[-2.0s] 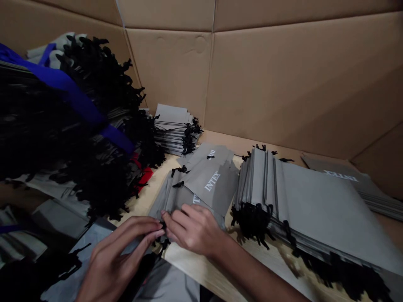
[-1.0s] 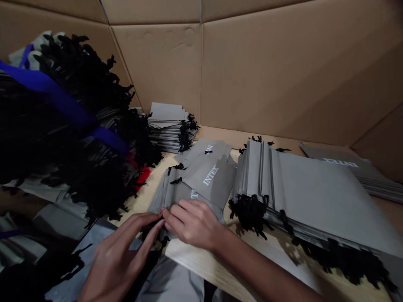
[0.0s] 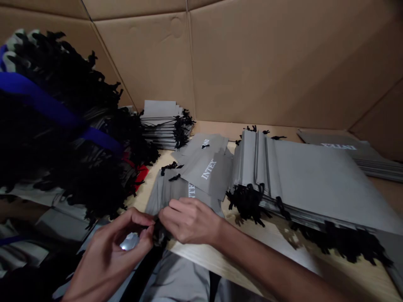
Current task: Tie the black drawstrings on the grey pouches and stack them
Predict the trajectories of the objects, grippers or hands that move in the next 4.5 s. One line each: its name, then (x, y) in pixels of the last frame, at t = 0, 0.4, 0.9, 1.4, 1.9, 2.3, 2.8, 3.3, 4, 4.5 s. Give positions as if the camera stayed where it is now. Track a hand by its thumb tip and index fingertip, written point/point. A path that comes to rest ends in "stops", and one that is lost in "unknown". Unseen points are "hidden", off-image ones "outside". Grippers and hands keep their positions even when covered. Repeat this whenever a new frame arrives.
grey drawstring pouch: hidden hidden hidden hidden hidden hidden hidden (175, 228) (179, 228) (186, 226)
left hand: (151, 229)/(149, 231) (154, 226)/(151, 217) (153, 225)/(150, 240) (151, 220)/(143, 243) (154, 223)/(147, 241) (155, 223)/(149, 243) (156, 222)/(148, 243) (143, 260)/(145, 258) (162, 250)/(168, 266) (172, 256)/(173, 257)
right hand: (162, 217)/(169, 223) (162, 212)/(163, 207) (162, 217)/(168, 222) (164, 217)/(166, 220) (160, 225)/(154, 219) (161, 227)/(161, 228) (163, 225)/(157, 226) (175, 206)/(168, 218) (169, 261)/(167, 259) (174, 258)/(169, 248)

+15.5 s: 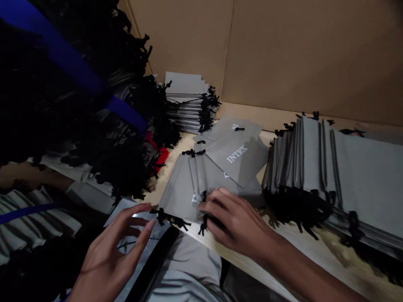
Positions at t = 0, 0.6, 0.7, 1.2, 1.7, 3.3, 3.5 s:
grey drawstring pouch: (220, 195) (217, 197) (216, 197) (224, 203) stops
grey drawstring pouch: (184, 193) (184, 193) (184, 193) (190, 197) (192, 200) (198, 203) (198, 203)
left hand: (152, 225)/(148, 209) (152, 224)/(153, 216) (150, 225)/(154, 216) (162, 224)/(169, 217) (174, 225)/(172, 224) (186, 237)/(191, 238) (187, 240)/(194, 241)
right hand: (209, 215)/(200, 212) (205, 224)/(193, 217) (198, 225)/(188, 220) (183, 228)/(174, 220) (186, 231)/(180, 228) (211, 252)/(202, 241) (215, 252)/(205, 243)

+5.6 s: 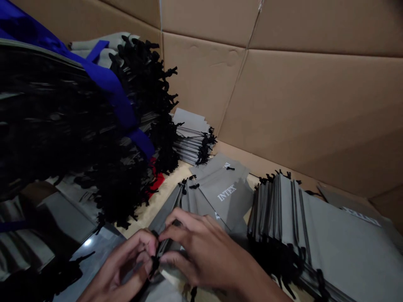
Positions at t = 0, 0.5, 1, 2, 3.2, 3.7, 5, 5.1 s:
grey drawstring pouch: (179, 220) (177, 216) (178, 216) (181, 222) (184, 231) (184, 232) (178, 225) (179, 225)
left hand: (154, 254)/(153, 262) (159, 251)/(159, 241) (151, 243)/(147, 240) (158, 245)/(154, 253) (157, 243)/(153, 242) (154, 235)/(148, 242) (154, 249)/(159, 264) (154, 247)/(157, 267)
right hand: (162, 263)/(159, 247) (163, 251)/(159, 244) (164, 246)/(161, 241) (162, 253)/(159, 266) (174, 245)/(171, 248) (165, 255)/(165, 219) (160, 257)/(156, 249) (161, 258)/(155, 247)

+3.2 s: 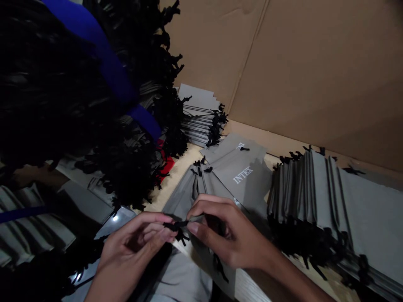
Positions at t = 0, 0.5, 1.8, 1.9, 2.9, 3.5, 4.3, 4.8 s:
grey drawstring pouch: (199, 214) (199, 215) (192, 207) (192, 207) (196, 207) (197, 207) (199, 206) (200, 207)
left hand: (171, 225)/(167, 224) (168, 219)/(162, 225) (169, 231)/(176, 242) (169, 229)/(174, 245) (174, 220)/(174, 249) (176, 225)/(175, 256) (184, 232)/(176, 256) (185, 246)/(179, 237)
right hand: (190, 228)/(187, 231) (181, 238)/(178, 202) (176, 238)/(171, 231) (177, 239)/(170, 230) (181, 240)/(174, 235) (183, 240)/(182, 238) (188, 242)/(185, 236) (192, 250)/(185, 240)

